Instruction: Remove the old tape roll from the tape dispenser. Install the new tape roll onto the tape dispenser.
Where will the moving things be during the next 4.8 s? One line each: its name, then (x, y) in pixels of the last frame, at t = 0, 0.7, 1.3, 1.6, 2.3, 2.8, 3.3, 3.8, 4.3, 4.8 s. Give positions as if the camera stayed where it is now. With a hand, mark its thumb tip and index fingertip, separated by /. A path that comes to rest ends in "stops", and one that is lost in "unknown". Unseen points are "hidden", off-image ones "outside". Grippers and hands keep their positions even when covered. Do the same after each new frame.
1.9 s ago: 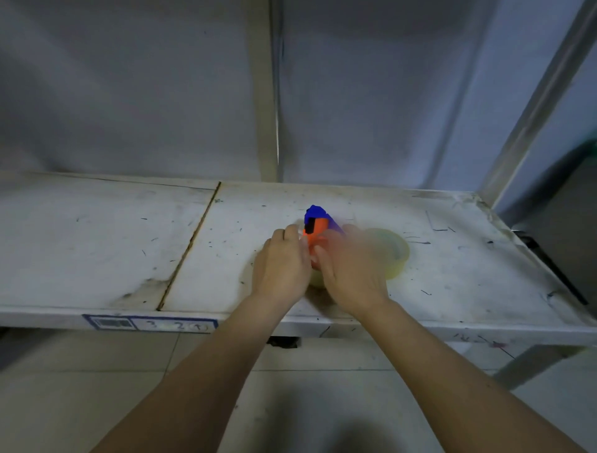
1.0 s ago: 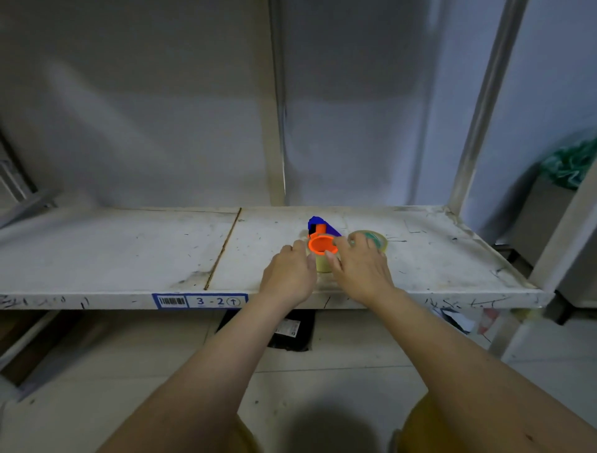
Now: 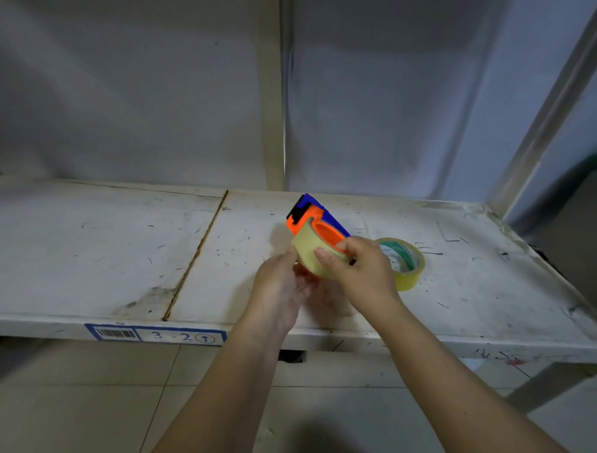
orange and blue tape dispenser: (317, 231) (338, 230) (333, 222) (324, 233) (284, 236) (269, 231) (270, 232) (279, 234) (278, 228) (285, 220)
pale tape roll with patterned core: (317, 248) (332, 263) (328, 256) (315, 266) (348, 242) (345, 275) (311, 254) (328, 260) stops
yellow tape roll with green core: (399, 263) (399, 263) (399, 263) (399, 263) (399, 263) (399, 263) (399, 263) (392, 262) (382, 226) (327, 229)
left hand: (295, 249)/(311, 251) (307, 242)/(327, 244) (296, 238)/(320, 243) (283, 241)/(301, 254) (241, 244)/(260, 252) (234, 247)/(244, 245) (242, 246)/(248, 241) (244, 248)/(249, 247) (238, 238)/(246, 236) (253, 222)/(272, 225)
right hand: (314, 248)/(331, 261) (314, 275)/(340, 224) (311, 281)/(336, 224) (310, 303)/(321, 226) (336, 247)/(355, 202) (328, 295)/(354, 246) (300, 261)/(333, 241) (382, 270)/(389, 271) (376, 254)/(378, 253) (338, 260)/(349, 264)

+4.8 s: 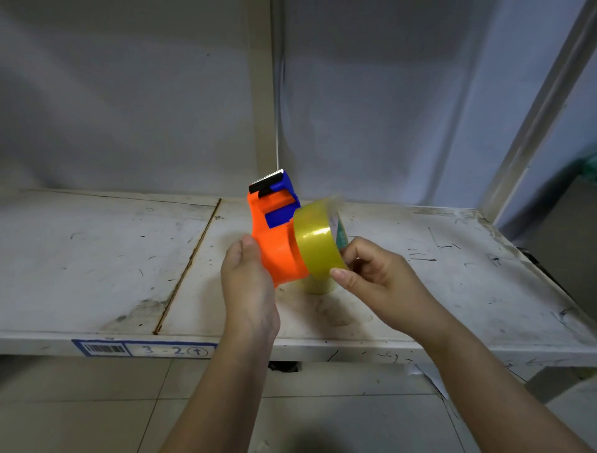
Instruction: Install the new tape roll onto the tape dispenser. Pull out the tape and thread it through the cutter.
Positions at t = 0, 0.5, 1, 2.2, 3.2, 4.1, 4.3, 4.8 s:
orange and blue tape dispenser: (278, 229) (279, 227) (278, 229) (315, 237) (310, 305) (310, 303) (309, 302) (321, 304)
yellow tape roll with green core: (320, 239) (312, 244) (303, 256) (304, 273) (294, 300) (287, 303) (286, 302) (251, 299)
left hand: (246, 233)/(265, 236) (247, 231)/(267, 236) (257, 243)/(278, 240) (267, 230)/(299, 260) (315, 304)/(307, 260) (301, 302)/(295, 253) (295, 303)/(290, 252) (343, 324)/(321, 290)
right hand: (332, 270)/(342, 274) (323, 276)/(334, 278) (309, 273)/(315, 285) (311, 291)/(322, 224) (322, 269)/(323, 289) (348, 278)/(353, 289) stops

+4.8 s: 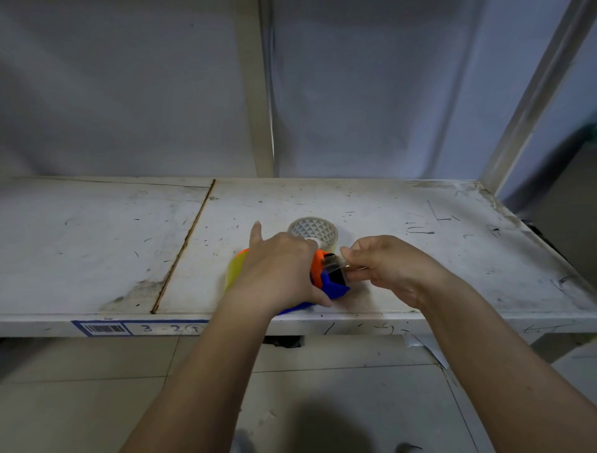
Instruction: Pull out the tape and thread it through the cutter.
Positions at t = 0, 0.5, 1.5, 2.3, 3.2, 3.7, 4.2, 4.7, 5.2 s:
orange and blue tape dispenser: (315, 278) (322, 281) (315, 294) (313, 295) (313, 296) (314, 296) (326, 293) (322, 284) (307, 282)
yellow tape roll with green core: (239, 273) (242, 273) (252, 260) (251, 260) (250, 260) (251, 260) (253, 265) (261, 278) (270, 292)
left hand: (337, 297)/(315, 265) (336, 294)/(325, 264) (339, 299)/(314, 270) (336, 300)/(314, 272) (335, 300)/(314, 273) (333, 301)/(313, 274) (334, 305)/(323, 268) (328, 271)/(315, 254) (315, 237)/(326, 223)
right hand: (338, 251)/(348, 264) (320, 247)/(333, 276) (327, 269)/(343, 279) (344, 285)/(341, 282) (343, 272)/(361, 283) (352, 277)/(366, 279) (353, 277)/(367, 280) (356, 267)/(365, 271) (352, 255)/(359, 260)

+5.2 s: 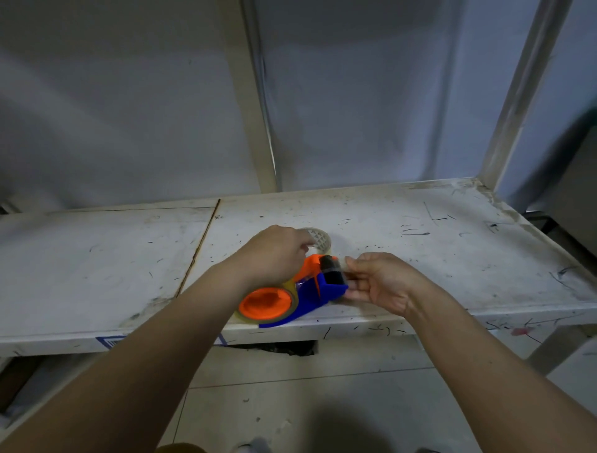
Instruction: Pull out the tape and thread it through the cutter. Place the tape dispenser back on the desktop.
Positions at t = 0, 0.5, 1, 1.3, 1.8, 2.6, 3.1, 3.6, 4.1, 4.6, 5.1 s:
orange and blue tape dispenser: (300, 290) (310, 289) (305, 286) (309, 283) (297, 265) (282, 265) (286, 261) (290, 254) (287, 250) (310, 248) (305, 248)
yellow tape roll with green core: (267, 301) (246, 281) (267, 307) (270, 304) (281, 291) (276, 296) (283, 290) (284, 282) (282, 279) (307, 279) (305, 282)
left hand: (304, 247)/(316, 233) (335, 304)/(315, 270) (335, 296)/(315, 260) (337, 294)/(321, 258) (313, 258)/(314, 232) (284, 240)/(300, 223) (299, 239)/(298, 223) (319, 249)/(301, 217) (307, 219)/(282, 211) (322, 213)/(297, 210) (316, 227)/(284, 221)
right hand: (342, 262)/(348, 265) (352, 257)/(361, 266) (351, 264)/(362, 270) (355, 262)/(368, 263) (337, 217)/(339, 224) (315, 253)/(295, 227) (309, 246)/(296, 221) (342, 223)/(316, 221) (318, 238)/(300, 225) (322, 258)/(323, 245) (321, 259)/(322, 249)

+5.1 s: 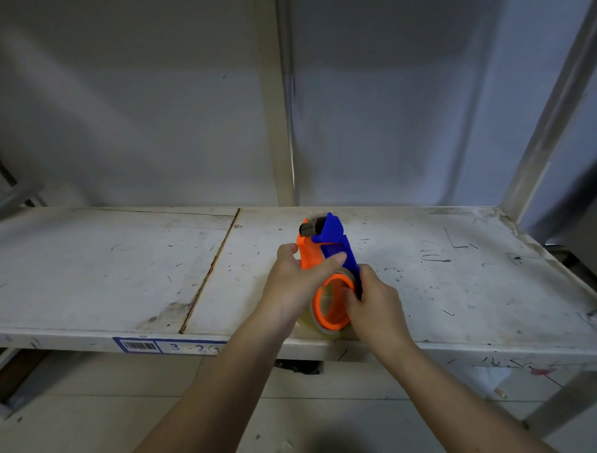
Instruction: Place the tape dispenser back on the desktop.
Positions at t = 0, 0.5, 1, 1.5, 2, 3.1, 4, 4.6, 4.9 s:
orange and blue tape dispenser: (328, 266) (311, 281) (312, 274) (314, 277) (313, 279) (295, 277) (291, 276) (291, 271) (296, 270)
yellow tape roll with green core: (326, 301) (313, 315) (290, 301) (288, 301) (290, 304) (278, 300) (286, 303) (287, 297) (292, 297)
left hand: (343, 247)/(309, 238) (316, 238)/(298, 237) (344, 281)/(330, 234) (340, 288)/(328, 242) (343, 289)/(332, 246) (322, 284)/(313, 243) (298, 257)/(296, 230) (295, 250)/(290, 227) (307, 252)/(297, 228)
right hand: (344, 278)/(345, 269) (326, 294)/(327, 274) (340, 255)/(341, 255) (364, 237)/(365, 263) (379, 232)/(374, 254) (401, 228)/(390, 239) (322, 288)/(311, 283) (339, 286)/(317, 276) (321, 289)/(310, 256)

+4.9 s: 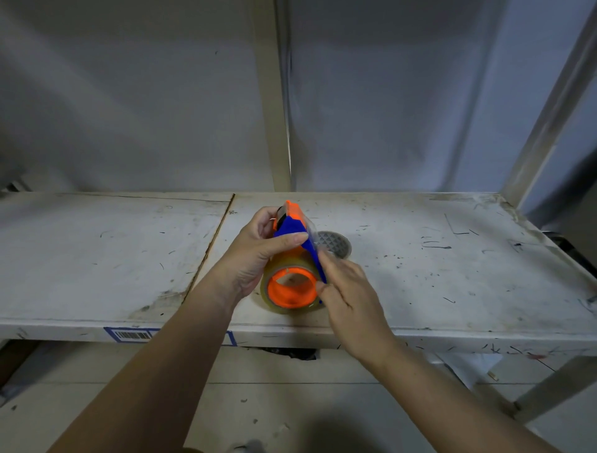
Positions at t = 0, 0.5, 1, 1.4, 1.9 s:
orange and blue tape dispenser: (295, 257) (273, 258) (295, 258) (304, 257) (310, 253)
pale tape roll with patterned core: (333, 248) (333, 248) (361, 249) (371, 240) (366, 249)
yellow tape roll with green core: (291, 285) (261, 286) (288, 279) (297, 276) (309, 274)
left hand: (307, 239)/(296, 214) (305, 224)/(287, 214) (314, 213)/(296, 234) (317, 211)/(301, 235) (323, 263)/(290, 232)
right hand: (321, 277)/(309, 242) (344, 279)/(334, 247) (373, 265)/(369, 259) (380, 255)/(381, 256) (382, 268)/(375, 259)

